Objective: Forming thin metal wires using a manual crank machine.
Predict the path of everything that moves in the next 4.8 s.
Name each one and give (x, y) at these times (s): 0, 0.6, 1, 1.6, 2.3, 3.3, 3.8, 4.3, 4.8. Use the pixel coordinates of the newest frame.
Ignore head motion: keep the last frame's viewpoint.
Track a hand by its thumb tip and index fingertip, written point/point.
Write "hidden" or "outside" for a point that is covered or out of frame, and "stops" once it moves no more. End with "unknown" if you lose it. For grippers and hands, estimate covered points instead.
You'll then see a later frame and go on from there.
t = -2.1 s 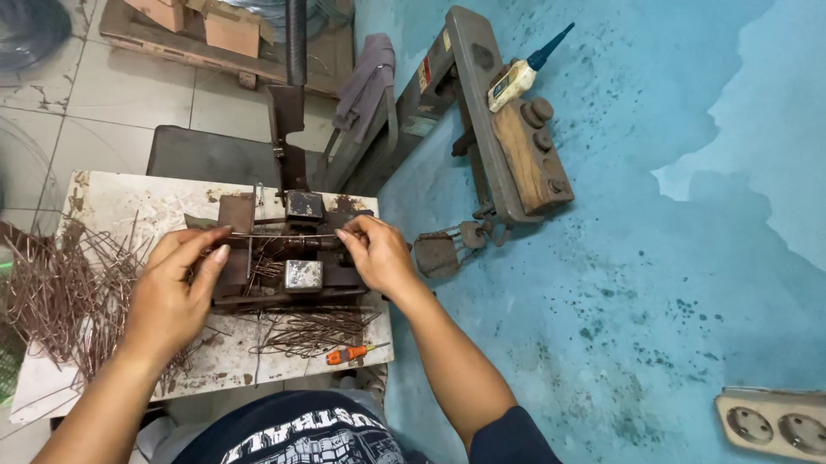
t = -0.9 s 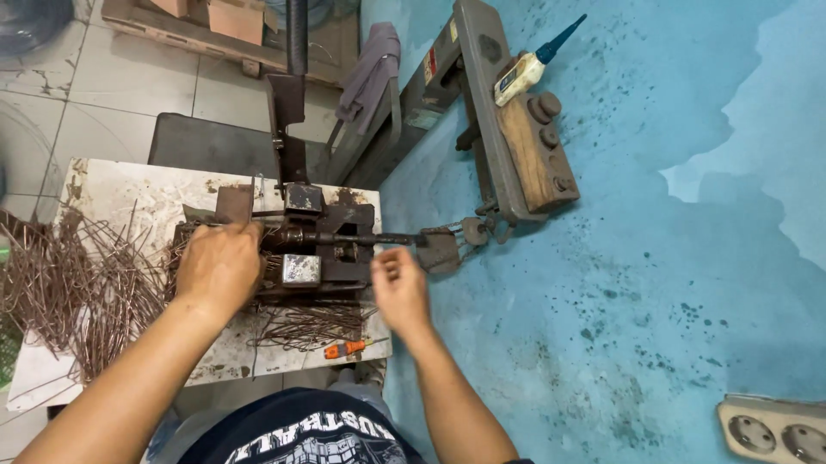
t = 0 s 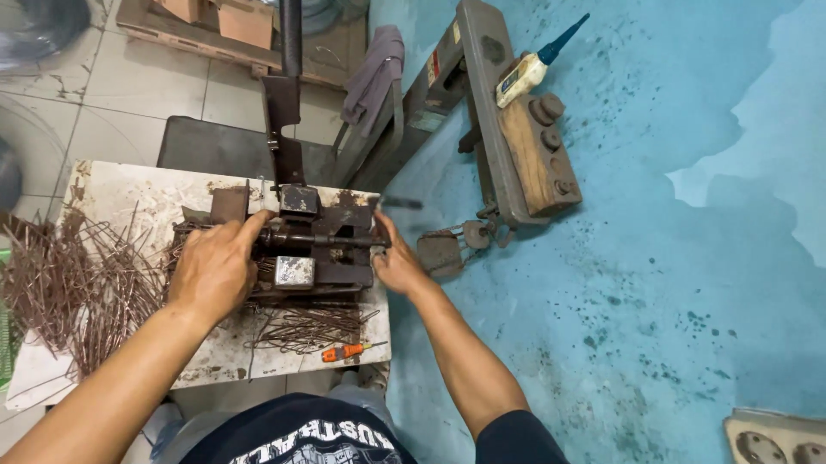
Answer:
black metal crank handle: (378, 220) (391, 277) (397, 287) (389, 277) (375, 256) (367, 276) (375, 231) (394, 209) (376, 251)
hinged metal lever with black grip: (289, 77) (289, 77) (291, 92) (301, 274) stops
left hand: (247, 269)/(261, 220) (275, 186)/(256, 145) (329, 20)/(320, 8) (336, 328)/(312, 332) (332, 325)/(313, 336) (328, 321)/(305, 334) (330, 320)/(307, 331) (334, 316)/(312, 329) (329, 313)/(304, 330)
right hand: (380, 257)/(378, 212) (364, 314)/(378, 278) (365, 326)/(376, 282) (417, 338)/(415, 332) (372, 281)/(383, 271) (396, 345)/(396, 332) (379, 232)/(379, 232) (447, 230)/(440, 214) (378, 283)/(381, 282)

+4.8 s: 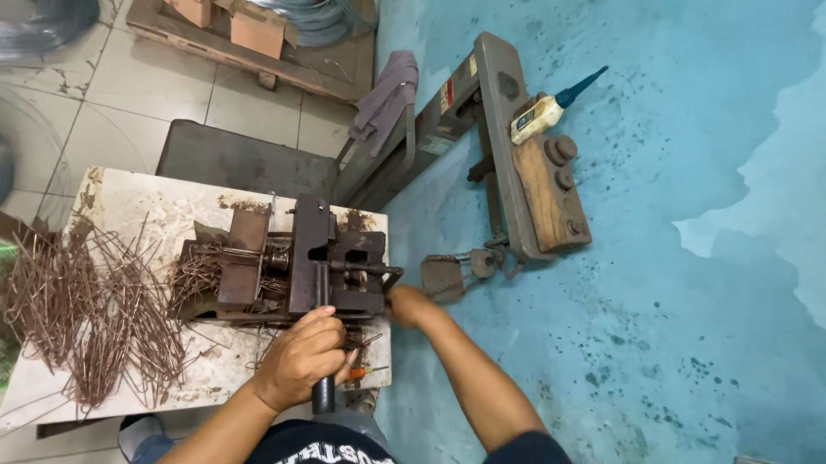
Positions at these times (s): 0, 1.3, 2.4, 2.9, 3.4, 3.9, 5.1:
black metal crank handle: (391, 282) (390, 289) (434, 329) (406, 280) stops
hinged metal lever with black grip: (323, 303) (319, 296) (320, 133) (325, 104) stops
thin copper-colored wire: hidden hidden hidden hidden hidden (158, 392) (278, 315)
left hand: (356, 350)/(331, 366) (365, 348)/(341, 363) (349, 127)/(333, 76) (235, 258)/(230, 247) (140, 395)/(146, 375) (152, 411)/(155, 396) (257, 309)/(252, 295)
right hand: (387, 312)/(389, 310) (380, 325)/(384, 311) (437, 381)/(433, 361) (398, 349)/(405, 321) (192, 400)/(194, 387) (166, 400)/(165, 390) (303, 358)/(294, 362)

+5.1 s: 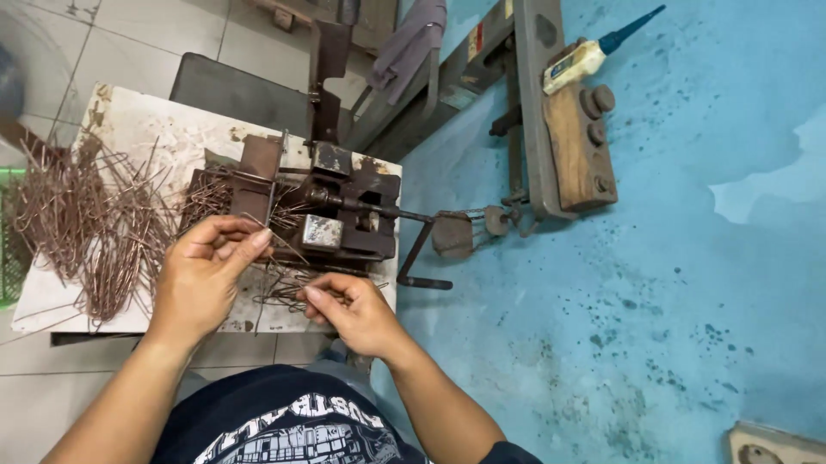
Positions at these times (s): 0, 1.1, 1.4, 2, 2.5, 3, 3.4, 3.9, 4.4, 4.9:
black metal crank handle: (416, 250) (416, 250) (416, 250) (416, 250) (413, 243) (411, 191) (402, 233) (404, 241) (408, 260) (449, 175)
hinged metal lever with black grip: (341, 26) (341, 26) (341, 26) (341, 26) (341, 26) (341, 26) (341, 26) (344, 34) (351, 100) (331, 240)
thin copper-colored wire: (284, 247) (307, 189) (310, 196) hidden hidden hidden hidden hidden hidden hidden
left hand: (263, 238)/(258, 223) (290, 234)/(288, 180) (305, 217)/(294, 180) (269, 205)/(284, 188) (281, 216)/(280, 191) (282, 221)/(298, 169) (294, 214)/(301, 148) outside (438, 62)/(393, 89) (371, 304)/(355, 303)
right hand: (308, 292)/(300, 296) (338, 193)/(341, 205) (335, 200)/(337, 211) (427, 240)/(439, 226) (409, 233)/(413, 248) (407, 225)/(408, 182) (380, 278)/(380, 254) (380, 287)/(394, 265) (398, 305)/(404, 306) (472, 157)/(482, 136)

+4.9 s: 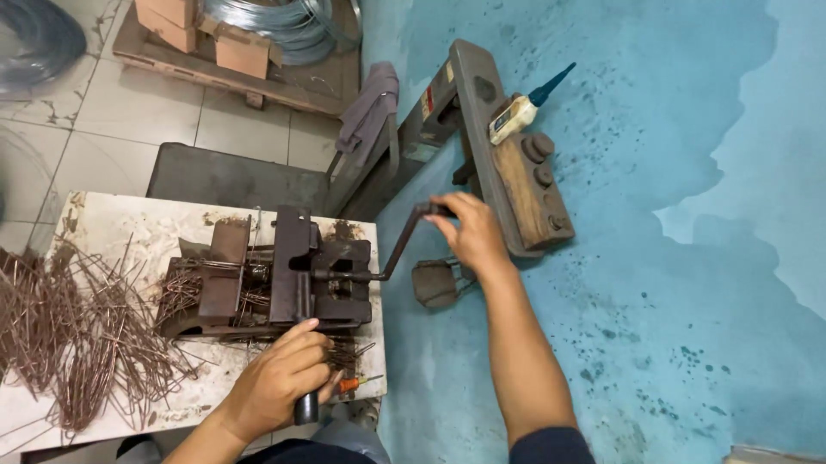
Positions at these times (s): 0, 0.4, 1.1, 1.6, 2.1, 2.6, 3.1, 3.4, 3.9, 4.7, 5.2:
black metal crank handle: (403, 241) (373, 287) (373, 250) (380, 263) (372, 287) (385, 231) (368, 312) (393, 255) (374, 254) (424, 342) (427, 341)
hinged metal lever with black grip: (303, 313) (304, 312) (304, 315) (304, 312) (304, 313) (305, 314) (305, 312) (303, 313) (304, 312) (325, 216) (303, 131)
left hand: (339, 379)/(323, 380) (337, 366)/(317, 380) (333, 371)/(316, 383) (335, 368)/(313, 380) (333, 368)/(310, 383) (336, 369)/(315, 381) (334, 362)/(313, 378) (336, 369)/(317, 380) (335, 366)/(315, 380) (369, 179)/(336, 207) (322, 105)/(303, 67)
right hand: (426, 219)/(432, 199) (375, 317)/(378, 313) (378, 237)/(373, 227) (447, 314)/(437, 296) (378, 326)/(380, 322) (414, 207)/(416, 191) (386, 373)/(386, 358) (443, 259)/(438, 242) (374, 242)/(376, 231) (404, 376)/(437, 376) (407, 374)/(435, 373)

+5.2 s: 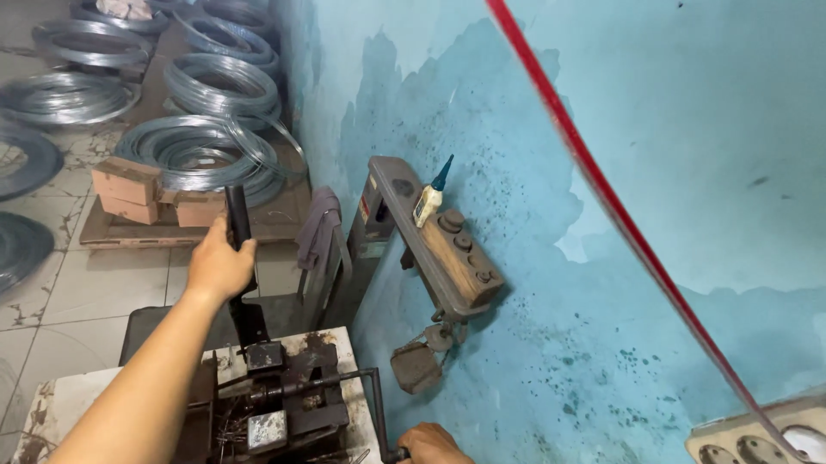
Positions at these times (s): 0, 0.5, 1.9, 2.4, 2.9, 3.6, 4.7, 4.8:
black metal crank handle: (379, 412) (328, 373) stops
thin copper-colored wire: hidden hidden outside (265, 437) (262, 445) (244, 401) (231, 392) (232, 392)
left hand: (250, 240)/(232, 216) (200, 358)/(209, 345) outside (250, 434)/(254, 429) (251, 445)/(252, 452) (203, 410)/(212, 400) (222, 432)/(217, 388) (225, 432)/(217, 386)
right hand: (395, 463)/(420, 453) (366, 455)/(368, 412) (225, 463)/(226, 461) (274, 441)/(253, 460) (271, 448)/(256, 463) (308, 403)/(310, 409) (262, 380)/(271, 385) (262, 382)/(271, 388)

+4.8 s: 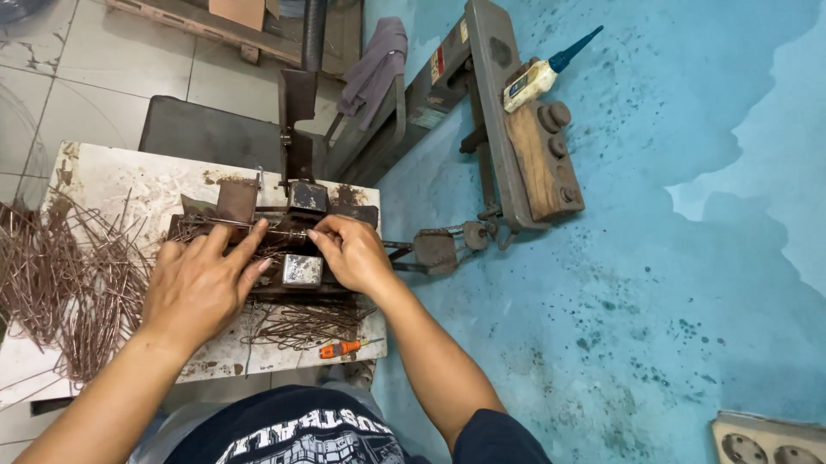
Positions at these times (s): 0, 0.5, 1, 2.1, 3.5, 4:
black metal crank handle: (399, 254) (399, 254) (405, 266) (396, 263) (417, 281) (381, 223)
hinged metal lever with black grip: (307, 72) (307, 72) (307, 72) (307, 72) (313, 274) (315, 273)
left hand: (266, 269)/(261, 218) (263, 255)/(252, 257) (253, 253)/(256, 236) (270, 251)/(279, 180) (363, 336)/(330, 344) (344, 339)/(322, 349)
right hand: (310, 231)/(316, 239) (263, 305)/(266, 296) (394, 268)/(402, 246) (374, 291)/(382, 262) (428, 336)/(419, 322) (384, 208)/(381, 197)

